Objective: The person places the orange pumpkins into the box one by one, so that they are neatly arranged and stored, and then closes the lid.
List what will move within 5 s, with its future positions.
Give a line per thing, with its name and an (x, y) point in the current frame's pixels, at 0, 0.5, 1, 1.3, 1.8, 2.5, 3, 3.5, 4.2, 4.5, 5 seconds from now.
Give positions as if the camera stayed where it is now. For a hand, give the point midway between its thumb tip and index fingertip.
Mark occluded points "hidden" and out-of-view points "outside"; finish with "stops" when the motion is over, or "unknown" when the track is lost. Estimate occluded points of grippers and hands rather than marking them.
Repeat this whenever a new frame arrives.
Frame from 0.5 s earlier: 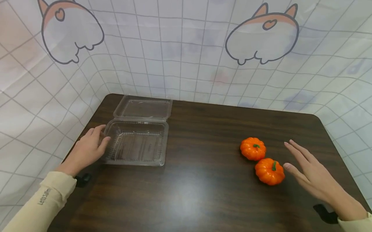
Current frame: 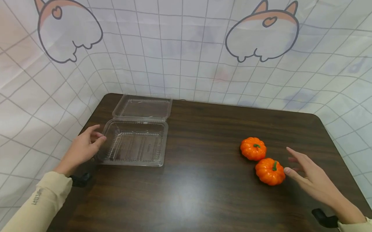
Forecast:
clear plastic clamshell box: (138, 131) (138, 131) (139, 131) (139, 132) (142, 133) (154, 137) (163, 139) (173, 140) (183, 141) (189, 141) (197, 143)
small orange pumpkin: (270, 171) (270, 171) (270, 171) (270, 170) (270, 173) (274, 166) (273, 153) (264, 139) (243, 130) (232, 130) (216, 133)
left hand: (106, 130) (109, 132) (109, 134) (110, 134) (112, 136) (123, 140) (133, 141) (142, 141) (152, 141) (157, 142) (165, 144)
right hand: (280, 156) (278, 162) (274, 164) (273, 166) (273, 168) (278, 163) (277, 152) (270, 139) (249, 129) (238, 129) (223, 134)

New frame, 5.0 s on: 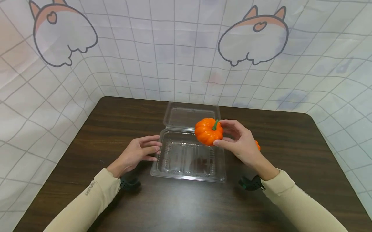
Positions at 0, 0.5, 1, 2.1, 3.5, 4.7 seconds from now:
clear plastic clamshell box: (191, 142) (195, 142) (196, 141) stops
small orange pumpkin: (209, 131) (195, 141) (186, 150) (186, 155) stops
left hand: (160, 142) (164, 143) (166, 143) stops
right hand: (215, 132) (201, 140) (192, 148) (190, 152) (226, 133) (253, 136)

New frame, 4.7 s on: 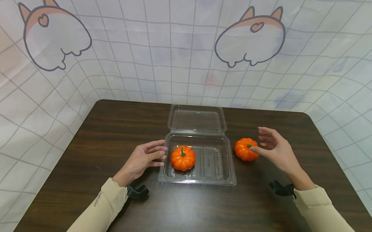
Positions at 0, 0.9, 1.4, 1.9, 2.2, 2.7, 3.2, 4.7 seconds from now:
small orange pumpkin: (246, 150) (247, 149) (247, 150) (248, 147) (248, 144) (247, 135) (238, 133) (212, 146)
right hand: (252, 137) (248, 146) (247, 148) (249, 145) (249, 142) (248, 134) (239, 133) (214, 146)

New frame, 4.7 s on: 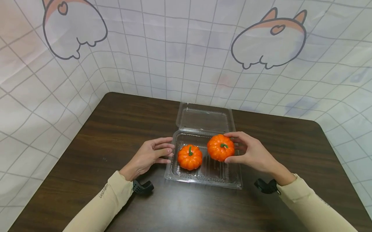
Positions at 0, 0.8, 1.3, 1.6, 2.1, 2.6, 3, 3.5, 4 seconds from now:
small orange pumpkin: (221, 148) (216, 154) (215, 159) (214, 162) stops
right hand: (223, 147) (216, 152) (215, 156) (213, 158) (216, 153) (223, 149) (230, 137) (239, 117) (243, 111)

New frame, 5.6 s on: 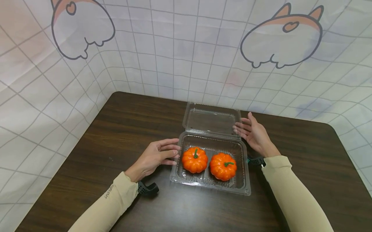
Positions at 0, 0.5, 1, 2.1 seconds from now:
right hand: (242, 116) (240, 113) (240, 110) (246, 102)

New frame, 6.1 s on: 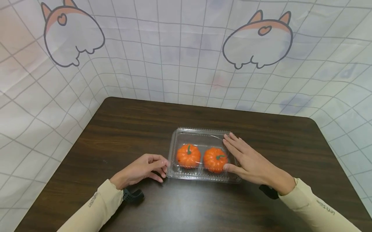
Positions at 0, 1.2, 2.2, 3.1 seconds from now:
left hand: (169, 164) (170, 175) (170, 172) (169, 171)
right hand: (222, 152) (242, 151) (234, 179) (232, 176)

